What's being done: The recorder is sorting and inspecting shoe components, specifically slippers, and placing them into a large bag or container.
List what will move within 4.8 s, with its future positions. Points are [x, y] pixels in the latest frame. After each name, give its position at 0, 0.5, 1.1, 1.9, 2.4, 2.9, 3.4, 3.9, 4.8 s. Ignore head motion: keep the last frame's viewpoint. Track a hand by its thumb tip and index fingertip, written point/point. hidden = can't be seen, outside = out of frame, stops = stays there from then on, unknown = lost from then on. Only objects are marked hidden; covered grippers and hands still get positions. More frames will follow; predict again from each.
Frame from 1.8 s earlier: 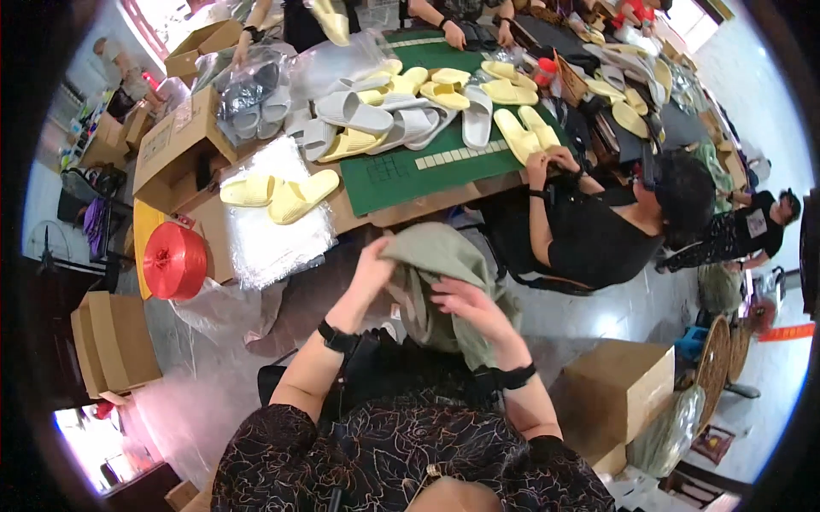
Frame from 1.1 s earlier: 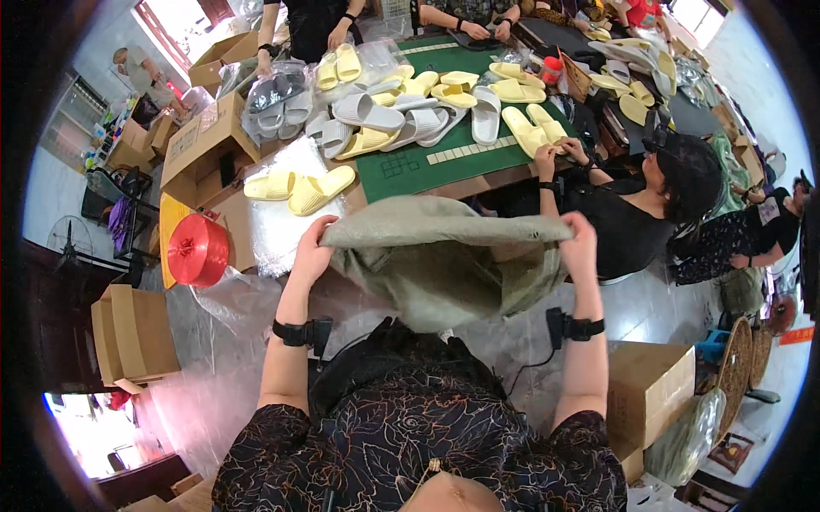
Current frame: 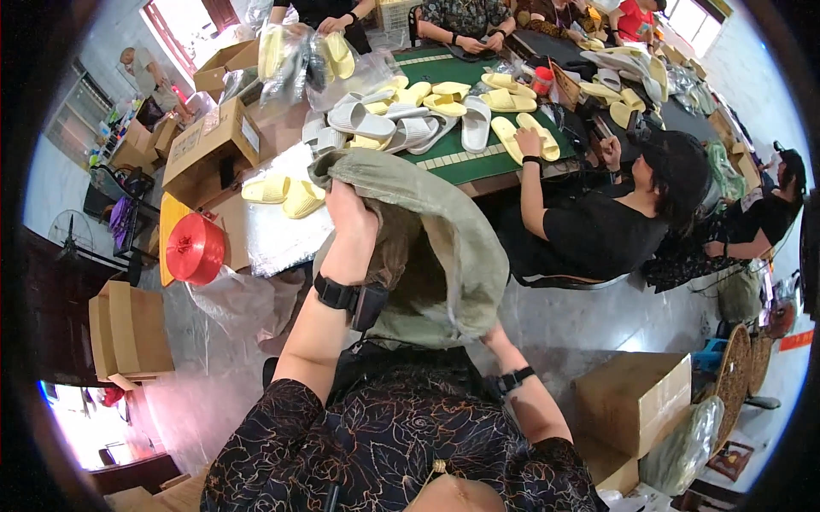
green woven sack: [420, 250] [424, 291] [373, 294] [383, 257] [377, 252] [369, 251] [359, 239] [389, 244] [416, 271]
black chair with wooden armrests: hidden hidden hidden hidden hidden hidden hidden [481, 412] [476, 452]
left hand: [339, 162]/[345, 153] [275, 306]/[273, 287] [277, 288]/[277, 287] [368, 239]/[366, 226] [371, 233]/[369, 235] [356, 208]/[362, 210] [359, 200]/[356, 192] [374, 279]/[376, 281] [380, 292]/[372, 279]
right hand: [473, 301]/[467, 292] [598, 250]/[602, 236] [459, 236]/[447, 211] [409, 242]/[410, 239] [412, 223]/[413, 227] [413, 226]/[415, 227] [418, 240]/[418, 240] [441, 310]/[442, 311] [420, 448]/[422, 451]

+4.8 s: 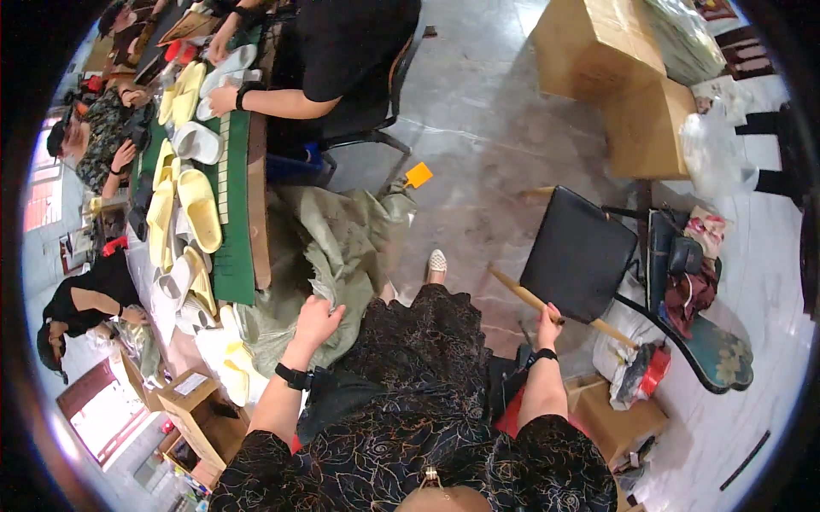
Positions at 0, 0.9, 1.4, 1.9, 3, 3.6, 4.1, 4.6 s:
green woven sack: [327, 262] [289, 275] [287, 276] [297, 292] [329, 302] [361, 265] [369, 267] [363, 272]
black chair with wooden armrests: [577, 256] [482, 223] [497, 221] [489, 233] stops
left hand: [343, 310]/[328, 312] [315, 303]/[311, 301] [327, 297]/[326, 294] [390, 333]/[389, 298] [434, 368]/[458, 345] [436, 337]/[450, 312] stops
right hand: [545, 305]/[549, 302] [459, 185]/[467, 180] [496, 318]/[497, 313] [347, 259]/[362, 228] [361, 238]/[372, 225] [462, 163]/[467, 154] [479, 160]/[468, 159] [467, 161]/[466, 162]

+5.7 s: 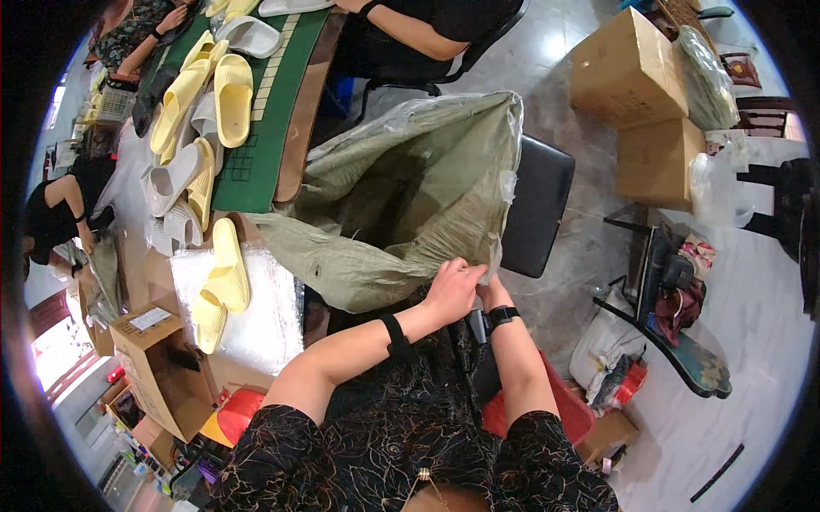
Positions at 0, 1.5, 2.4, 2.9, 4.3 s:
left hand: [471, 288]/[483, 265] [456, 278]/[456, 271] [454, 278]/[453, 275] [447, 262]/[442, 256] [392, 276]/[367, 258]
right hand: [483, 257]/[473, 261] [473, 262]/[476, 252] [471, 262]/[471, 251] [467, 247]/[473, 248] [510, 223]/[528, 213]

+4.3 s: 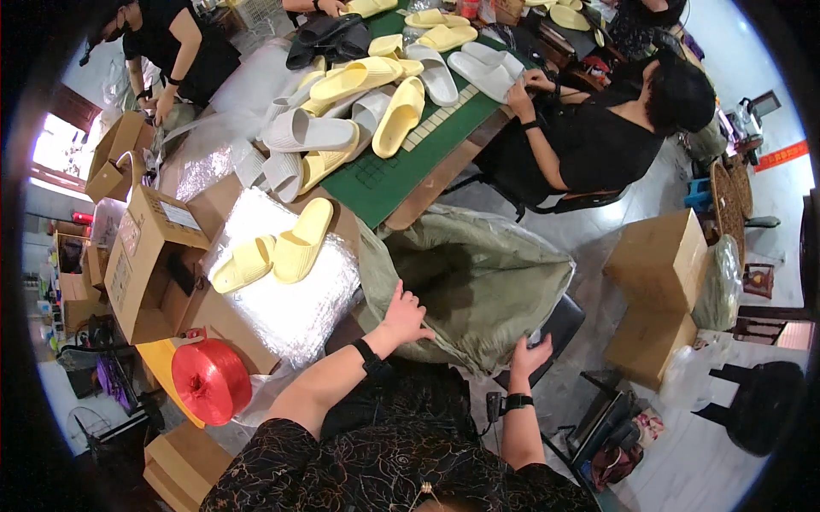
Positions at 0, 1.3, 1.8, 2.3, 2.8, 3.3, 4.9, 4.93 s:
green woven sack: [461, 284] [460, 282] [460, 275] [460, 275] [463, 276] [440, 254] [451, 280] [451, 280]
red plastic stool: hidden hidden hidden hidden hidden [431, 507] [444, 468] [444, 468]
left hand: [432, 336]/[417, 311] [412, 325]/[411, 314] [377, 323]/[380, 309] [286, 366]/[287, 346] [256, 425]/[261, 418] [371, 463]/[377, 463] [211, 498]/[214, 499] [203, 496]/[206, 498]
right hand: [530, 340]/[545, 339] [464, 198]/[475, 185] [483, 324]/[487, 318] [448, 383]/[457, 375] [437, 332]/[444, 319] [428, 311]/[426, 296] [397, 402]/[400, 399] [395, 400]/[399, 397]

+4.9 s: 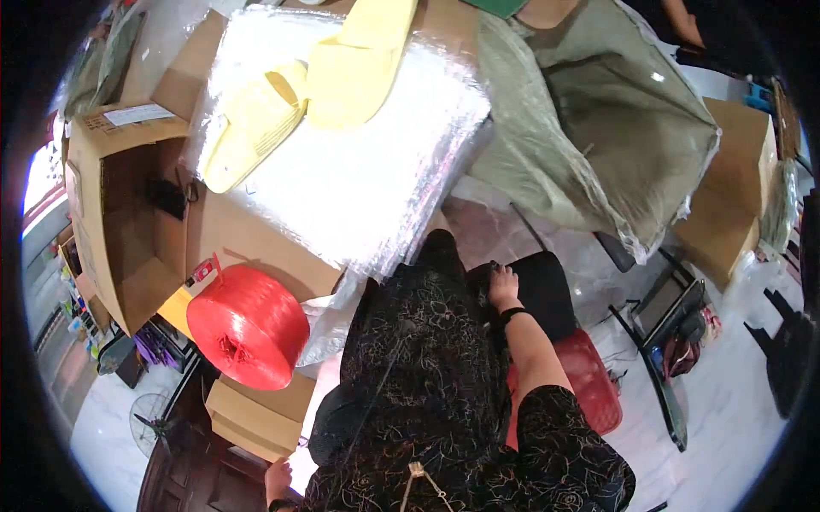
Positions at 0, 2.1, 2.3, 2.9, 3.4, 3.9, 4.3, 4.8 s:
left hand: [280, 455]/[283, 455] [312, 438]/[311, 433] [259, 411]/[259, 407] [256, 398]/[267, 389] [177, 386]/[195, 376] [220, 321]/[234, 303] [219, 327]/[236, 306] [226, 397]/[232, 360]
right hand: [493, 280]/[495, 275] [434, 197]/[454, 188] [417, 221]/[429, 212] [539, 227]/[545, 232] [513, 247]/[520, 237] [497, 244]/[522, 249] [475, 244]/[487, 238] [459, 238]/[465, 225]

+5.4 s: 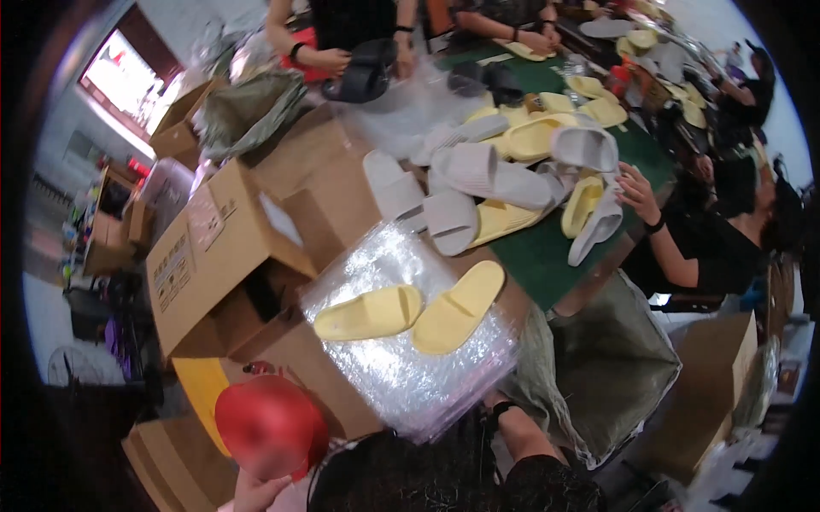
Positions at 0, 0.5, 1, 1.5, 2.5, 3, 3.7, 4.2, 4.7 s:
left hand: [290, 477]/[294, 455] [317, 472]/[317, 456] [325, 481]/[325, 473] [336, 464]/[344, 457] [358, 511]/[359, 509] [341, 456]/[338, 451] [368, 494]/[370, 478] [451, 423]/[428, 390] [354, 378]/[333, 353]

